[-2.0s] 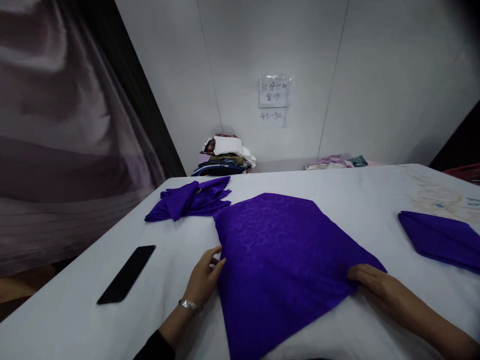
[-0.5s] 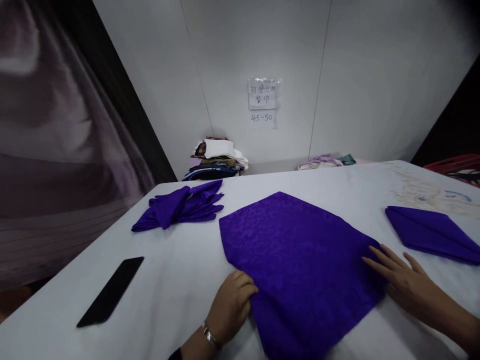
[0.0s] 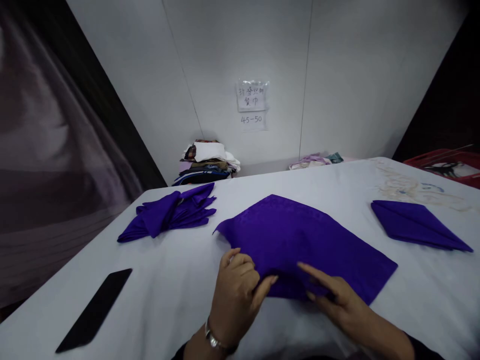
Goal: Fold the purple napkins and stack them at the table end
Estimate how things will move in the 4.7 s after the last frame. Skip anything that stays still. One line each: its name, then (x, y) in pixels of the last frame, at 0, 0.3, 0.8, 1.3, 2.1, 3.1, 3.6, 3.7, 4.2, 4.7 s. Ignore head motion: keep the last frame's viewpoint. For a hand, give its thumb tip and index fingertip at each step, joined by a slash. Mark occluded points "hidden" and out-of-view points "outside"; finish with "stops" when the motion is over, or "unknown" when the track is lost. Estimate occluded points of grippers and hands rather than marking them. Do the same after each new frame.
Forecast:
purple cloth napkin: (300, 250) (293, 266) (282, 256) (279, 248) (272, 250) (272, 259) (273, 256) stops
left hand: (272, 277)/(259, 297) (282, 319)/(250, 330) (253, 228)/(252, 236) (233, 236)/(233, 242) (228, 249)/(228, 253) (264, 233)/(262, 232) (265, 229)/(270, 232) (265, 231)/(273, 234) (266, 230)/(268, 240) (249, 232)/(247, 237)
right hand: (312, 304)/(299, 275) (330, 331)/(334, 346) (300, 228)/(295, 228) (291, 213)/(296, 216) (282, 217)/(281, 221) (273, 237)/(263, 232) (272, 232)/(268, 233) (271, 229)/(270, 231) (270, 226)/(264, 221) (264, 197)/(265, 202)

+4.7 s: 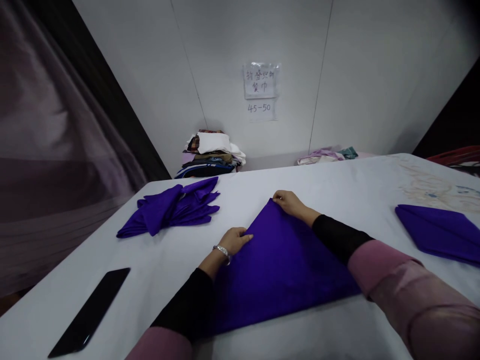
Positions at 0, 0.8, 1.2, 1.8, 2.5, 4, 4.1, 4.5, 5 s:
left hand: (255, 236)/(252, 240) (239, 249)/(238, 240) (248, 260)/(246, 242) (270, 280)/(266, 254) (273, 288)/(273, 260) (287, 302)/(278, 265) (286, 301)/(278, 265) (276, 307)/(260, 267) (235, 321)/(219, 283)
right hand: (273, 196)/(274, 202) (264, 218)/(261, 209) (284, 266)/(277, 241) (298, 291)/(291, 254) (376, 267)/(366, 243) unknown

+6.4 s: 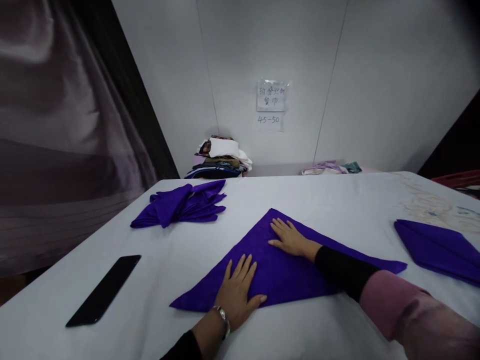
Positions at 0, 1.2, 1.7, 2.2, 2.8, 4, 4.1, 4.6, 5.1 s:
right hand: (269, 243)/(270, 225) (273, 238)/(274, 221) (270, 244)/(270, 225) (293, 255)/(291, 232) (375, 265)/(374, 248) (318, 277)/(312, 246) (283, 285)/(273, 253) (295, 215)/(296, 209) (271, 213)/(273, 211)

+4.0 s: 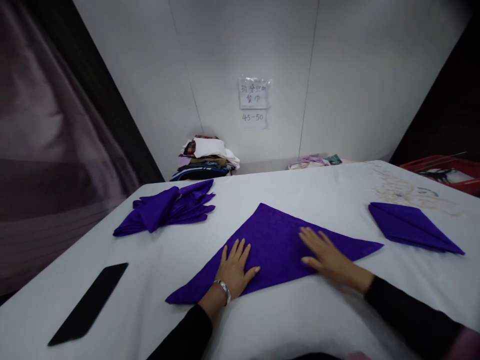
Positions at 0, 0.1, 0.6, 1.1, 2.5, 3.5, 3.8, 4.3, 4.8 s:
purple cloth napkin: (270, 251) (270, 251) (270, 251) (267, 254) (259, 232) stops
left hand: (257, 268)/(251, 245) (256, 268)/(251, 246) (258, 269)/(252, 246) (224, 252)/(221, 244) (182, 252)/(185, 251) (204, 250)/(200, 239) (225, 263)/(218, 244) (221, 265)/(213, 246) (180, 281)/(168, 272)
right hand: (304, 260)/(298, 234) (272, 272)/(263, 244) (282, 208)/(283, 202) (260, 208)/(262, 206) (244, 240)/(239, 226) (244, 240)/(240, 226) (232, 240)/(230, 224) (221, 250)/(217, 233) (221, 248)/(218, 232)

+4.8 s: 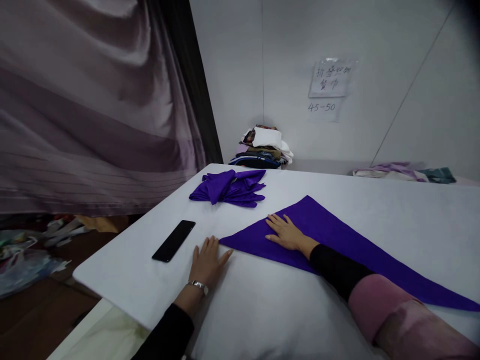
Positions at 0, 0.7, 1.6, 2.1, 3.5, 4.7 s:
left hand: (230, 251)/(221, 239) (263, 238)/(266, 226) (263, 237)/(266, 225) (272, 234)/(271, 220) (239, 231)/(226, 221) (271, 243)/(266, 225)
right hand: (266, 237)/(265, 221) (261, 241)/(259, 221) (450, 312)/(455, 289) (336, 263)/(336, 236) (304, 254)/(303, 234) (304, 198)/(310, 193)

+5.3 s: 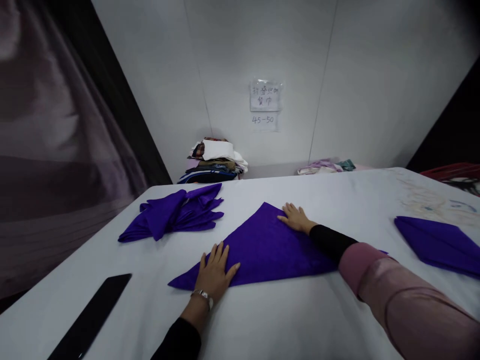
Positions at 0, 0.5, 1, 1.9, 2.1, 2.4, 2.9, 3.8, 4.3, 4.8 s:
right hand: (275, 220)/(278, 209) (322, 246)/(319, 230) (289, 269)/(285, 240) (341, 262)/(336, 237) (279, 273)/(272, 244) (235, 259)/(232, 240) (250, 241)/(248, 225) (236, 266)/(228, 247) stops

